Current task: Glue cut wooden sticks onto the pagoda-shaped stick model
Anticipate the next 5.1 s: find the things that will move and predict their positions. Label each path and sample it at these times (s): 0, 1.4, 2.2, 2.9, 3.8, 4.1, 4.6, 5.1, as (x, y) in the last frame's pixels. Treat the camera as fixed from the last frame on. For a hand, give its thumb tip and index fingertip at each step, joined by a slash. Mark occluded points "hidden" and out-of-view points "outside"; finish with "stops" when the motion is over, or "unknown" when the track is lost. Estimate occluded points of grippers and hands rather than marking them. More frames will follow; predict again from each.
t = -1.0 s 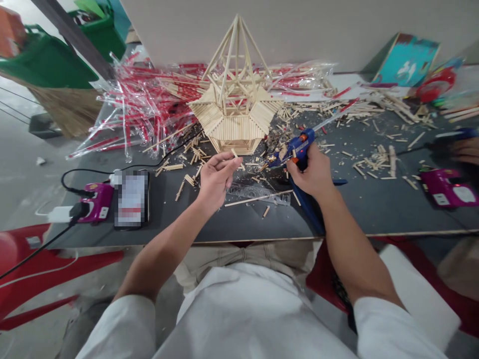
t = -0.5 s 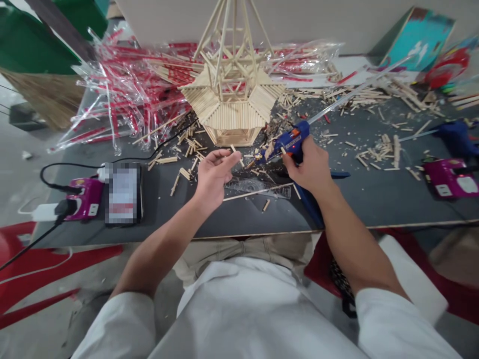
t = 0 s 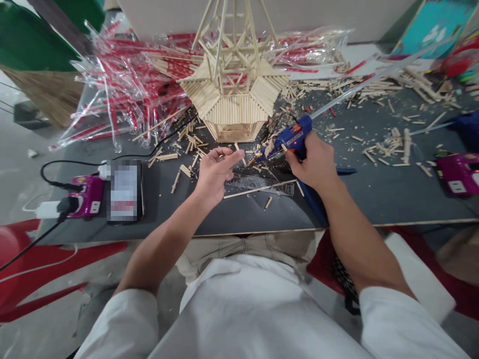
blue hot glue gun: (294, 136) hidden (336, 91) stops
short cut wooden stick: (240, 154) (249, 94) (241, 57) (256, 64) (230, 51) (230, 57) (231, 57) (227, 60)
left hand: (247, 150)/(229, 155) (257, 91)/(229, 83) (249, 74)/(219, 56) (226, 63)/(207, 59) (219, 77)/(213, 80) (210, 90)/(210, 105) (222, 76)/(213, 93) (210, 90)/(208, 104)
right hand: (286, 153)/(291, 142) (304, 114)/(292, 115) (261, 76)/(244, 80) (272, 58)/(258, 64) (250, 17)/(242, 36) (254, 22)/(243, 45) (251, 26)/(241, 47) (238, 47)/(228, 50)

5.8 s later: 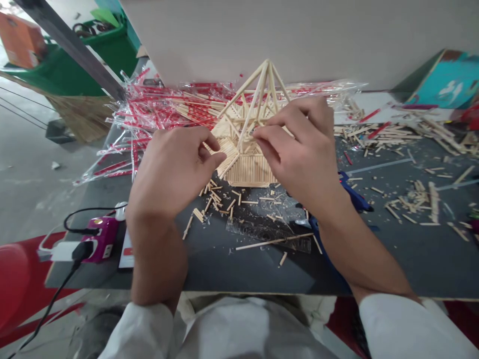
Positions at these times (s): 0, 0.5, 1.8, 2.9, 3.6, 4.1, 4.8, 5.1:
short cut wooden stick: (249, 138) (251, 136) (254, 141) (263, 139) (269, 133) (273, 134) stops
left hand: (221, 156)/(219, 157) (238, 152)/(237, 133) (249, 143)/(256, 131) (255, 135)/(253, 136) (262, 137)/(259, 132) (270, 135)/(269, 132) (266, 135)/(267, 137) (266, 137)/(266, 140)
right hand: (260, 134)/(255, 143) (263, 134)/(252, 137) (267, 132)/(262, 134) (268, 134)/(277, 118) (280, 134)/(281, 121) (280, 135)/(279, 121) (280, 136)/(281, 127) (293, 121)/(286, 122)

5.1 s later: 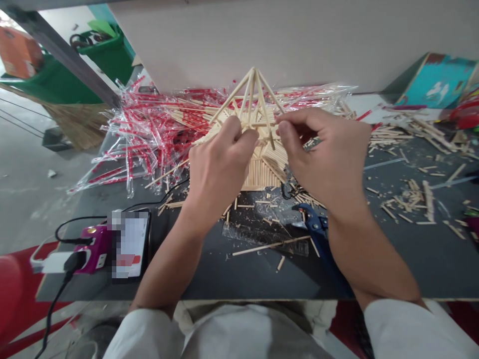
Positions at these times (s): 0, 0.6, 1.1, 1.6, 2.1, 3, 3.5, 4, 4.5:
short cut wooden stick: (263, 140) (262, 141) (251, 142) (240, 142) stops
left hand: (256, 142)/(257, 144) (255, 145)/(254, 139) (218, 135)/(220, 137) (235, 151)/(236, 140) (231, 149)/(235, 144) (230, 149)/(238, 144) (222, 151)/(230, 140) (220, 151)/(224, 143) (213, 162)/(219, 154)
right hand: (281, 126)/(275, 127) (292, 119)/(305, 113) (292, 127)/(282, 124) (248, 136)/(240, 142) (250, 138)/(241, 143) stops

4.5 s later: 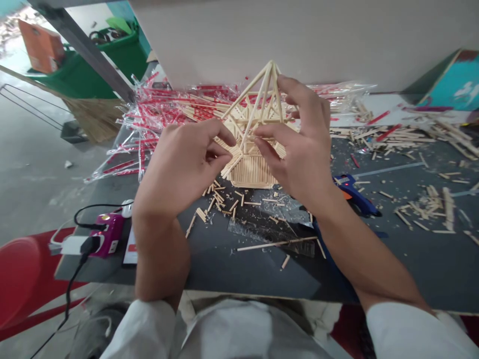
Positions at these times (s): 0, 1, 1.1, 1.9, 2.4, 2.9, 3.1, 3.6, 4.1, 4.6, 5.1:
long wooden stick: (276, 243) (276, 243) (276, 243) (271, 245) (196, 282) (203, 268) (206, 262) (270, 210) (249, 159) (246, 151) (245, 146)
left hand: (225, 155)/(232, 148) (194, 219)/(187, 222) (203, 237)/(196, 240) (231, 256)/(233, 252) (151, 305)/(158, 298) unknown
right hand: (262, 136)/(253, 136) (338, 204)/(321, 202) (325, 219)/(311, 217) (336, 270)/(333, 256) (347, 275)/(354, 279) (347, 271)/(333, 258) (324, 274)/(318, 256) (274, 226)/(272, 222) (238, 137)/(255, 164) (250, 152)/(268, 171) (276, 160)/(295, 176)

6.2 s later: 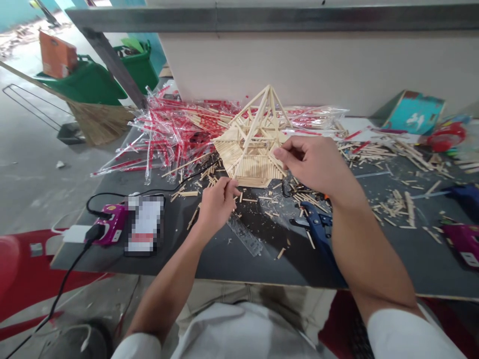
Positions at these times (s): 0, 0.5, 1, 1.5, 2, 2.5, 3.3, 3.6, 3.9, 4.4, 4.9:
long wooden stick: (246, 145) (260, 152) (270, 152) (308, 132) (300, 140) (289, 145) (283, 137) (274, 144) stops
left hand: (234, 182)/(236, 188) (264, 196)/(262, 203) (269, 193)/(264, 196) (269, 142)/(269, 136) (273, 141)/(271, 142) (274, 140)/(273, 140) (271, 131)/(269, 129) (273, 121)/(268, 125) (274, 121)/(266, 125) (277, 123)/(268, 128) (273, 128)/(268, 130)
right hand: (274, 151)/(283, 164) (269, 190)/(266, 192) (279, 184)/(278, 192) (298, 176)/(294, 182) (293, 177)/(290, 184) (289, 179)/(286, 187) (288, 178)/(288, 186) (281, 180)/(288, 192) (281, 178)/(287, 188) (276, 179)/(282, 189) (275, 188)/(280, 195)

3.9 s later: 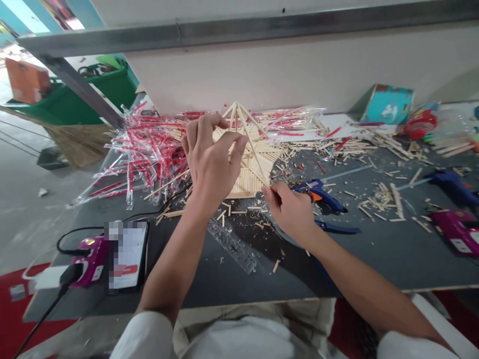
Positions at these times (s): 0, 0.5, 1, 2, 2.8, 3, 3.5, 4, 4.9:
long wooden stick: (254, 152) (253, 154) (250, 154) (192, 211) (198, 220) stops
medium wooden stick: hidden hidden hidden hidden hidden hidden (300, 205) (302, 204) (249, 157)
left hand: (244, 138)/(239, 140) (249, 138)/(243, 142) (245, 144)/(241, 146) (189, 191)/(182, 201) (179, 198)/(177, 202) (181, 198)/(177, 204) (192, 195)/(180, 202) (196, 188)/(187, 193) (262, 142)/(246, 155)
right hand: (264, 191)/(272, 199) (259, 193)/(268, 199) (259, 202)/(266, 206) (248, 227)/(245, 227) (260, 217)/(259, 216) (285, 210)/(286, 212) (315, 211)/(315, 214) (317, 214)/(317, 216) (256, 179)/(261, 182)

